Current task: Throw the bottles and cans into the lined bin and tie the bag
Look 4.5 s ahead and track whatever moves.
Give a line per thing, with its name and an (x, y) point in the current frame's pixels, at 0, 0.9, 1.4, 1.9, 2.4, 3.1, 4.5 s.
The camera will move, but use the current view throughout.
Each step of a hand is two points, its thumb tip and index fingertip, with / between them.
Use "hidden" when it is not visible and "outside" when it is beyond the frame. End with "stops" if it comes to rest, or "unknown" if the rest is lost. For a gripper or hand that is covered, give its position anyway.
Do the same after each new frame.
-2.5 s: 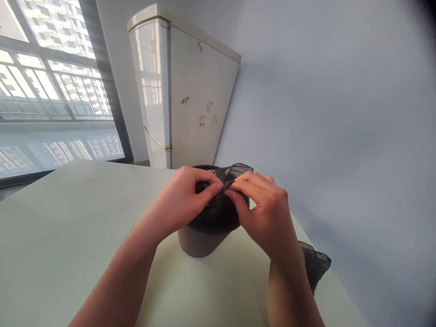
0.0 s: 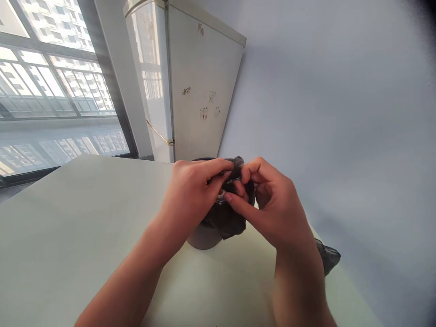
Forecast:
filled black trash bag: (225, 204) (216, 195) (216, 190) (222, 192) (224, 208) (228, 203) (210, 196)
left hand: (221, 172)/(226, 181) (222, 175)/(203, 195) (207, 150)/(206, 154) (214, 161)/(227, 158) (238, 177)/(237, 180) (231, 178)/(237, 181) (221, 172)/(222, 178)
right hand: (228, 195)/(245, 189) (215, 190)/(216, 177) (255, 166)/(259, 157) (241, 164)/(235, 176) (227, 177)/(224, 185) (242, 163)/(244, 157) (217, 188)/(219, 177)

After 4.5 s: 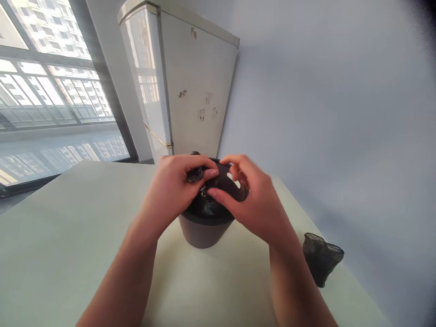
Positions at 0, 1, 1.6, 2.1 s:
filled black trash bag: (208, 198) hidden (281, 219) (294, 221)
black bin liner: (323, 258) (323, 258) (323, 258) (329, 291)
left hand: (216, 174)/(218, 180) (211, 168)/(209, 166) (212, 177)/(210, 177) (216, 179)/(213, 177)

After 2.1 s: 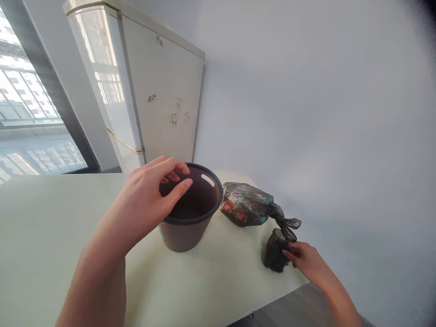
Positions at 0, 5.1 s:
small mauve waste bin: (189, 208) (173, 225)
black bin liner: (276, 251) (171, 217)
left hand: (189, 180)/(187, 179) (137, 227)/(145, 218)
right hand: (282, 250)/(289, 259) (189, 182)/(182, 183)

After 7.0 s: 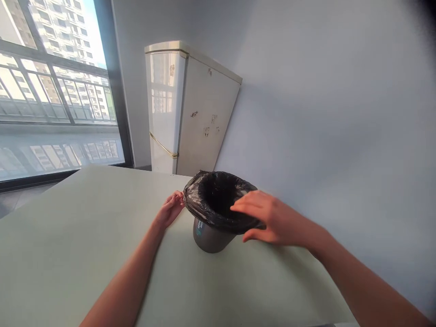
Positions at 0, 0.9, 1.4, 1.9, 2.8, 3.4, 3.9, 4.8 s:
small mauve waste bin: (217, 223) (252, 183) stops
filled black trash bag: (277, 226) (277, 226) (277, 226) (275, 227) (225, 209) (223, 208) (219, 206) (214, 206)
black bin liner: (223, 199) (254, 167) (259, 168) stops
left hand: (175, 198)/(180, 198) (177, 194)/(179, 196) (180, 195)/(183, 199) (202, 205)/(203, 204) (213, 222)/(214, 222) (212, 223)/(215, 218) (215, 220)/(218, 220) (183, 201)/(188, 199)
right hand: (243, 227)/(233, 213) (270, 180)/(266, 177) (309, 214)/(303, 210) (287, 237)/(284, 240) (232, 227)/(228, 227) (232, 219)/(228, 219) (237, 219)/(240, 214) (246, 211)/(241, 210)

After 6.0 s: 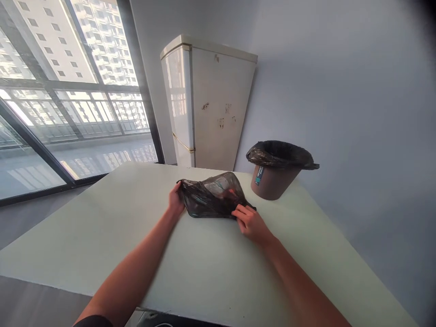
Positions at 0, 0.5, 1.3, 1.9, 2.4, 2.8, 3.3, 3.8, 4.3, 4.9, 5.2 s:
filled black trash bag: (213, 196) (215, 197) (220, 199) stops
clear plastic bottle with teal cap: hidden (204, 194) (204, 194) (204, 194) (204, 194) (206, 198) (210, 197) (211, 189) (212, 185) (206, 189) (170, 173)
left hand: (182, 181)/(183, 184) (176, 181)/(176, 183) (212, 204)/(214, 207) (208, 196)/(208, 188) (204, 193)/(203, 183) (212, 202)/(205, 191) (203, 194)/(206, 185) (203, 190)/(203, 178) (207, 200)/(204, 174) (194, 194)/(207, 183) (155, 173)/(168, 166)
right hand: (240, 216)/(231, 217) (246, 213)/(241, 193) (244, 212)/(231, 207) (243, 207)/(241, 208) (251, 210)/(257, 189) (250, 211)/(256, 189) (249, 212)/(252, 191) (244, 218)/(234, 200) (245, 217)/(233, 206) stops

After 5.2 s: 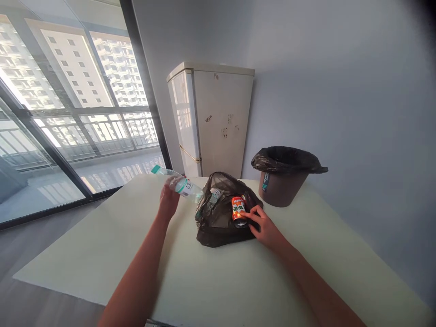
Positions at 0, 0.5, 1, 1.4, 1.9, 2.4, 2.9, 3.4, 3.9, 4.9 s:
clear plastic bottle with teal cap: (178, 183) (164, 184) stops
orange soda can: (238, 211) (238, 211) (238, 211) (238, 211) (237, 212) (235, 214) (180, 190) (184, 191) stops
left hand: (165, 184)/(177, 177) (172, 192)/(162, 187) (168, 188)/(160, 184) (229, 215)/(237, 210) (227, 223)/(243, 208) (239, 227)/(237, 203) (184, 187)/(177, 184) (189, 195)/(181, 188) stops

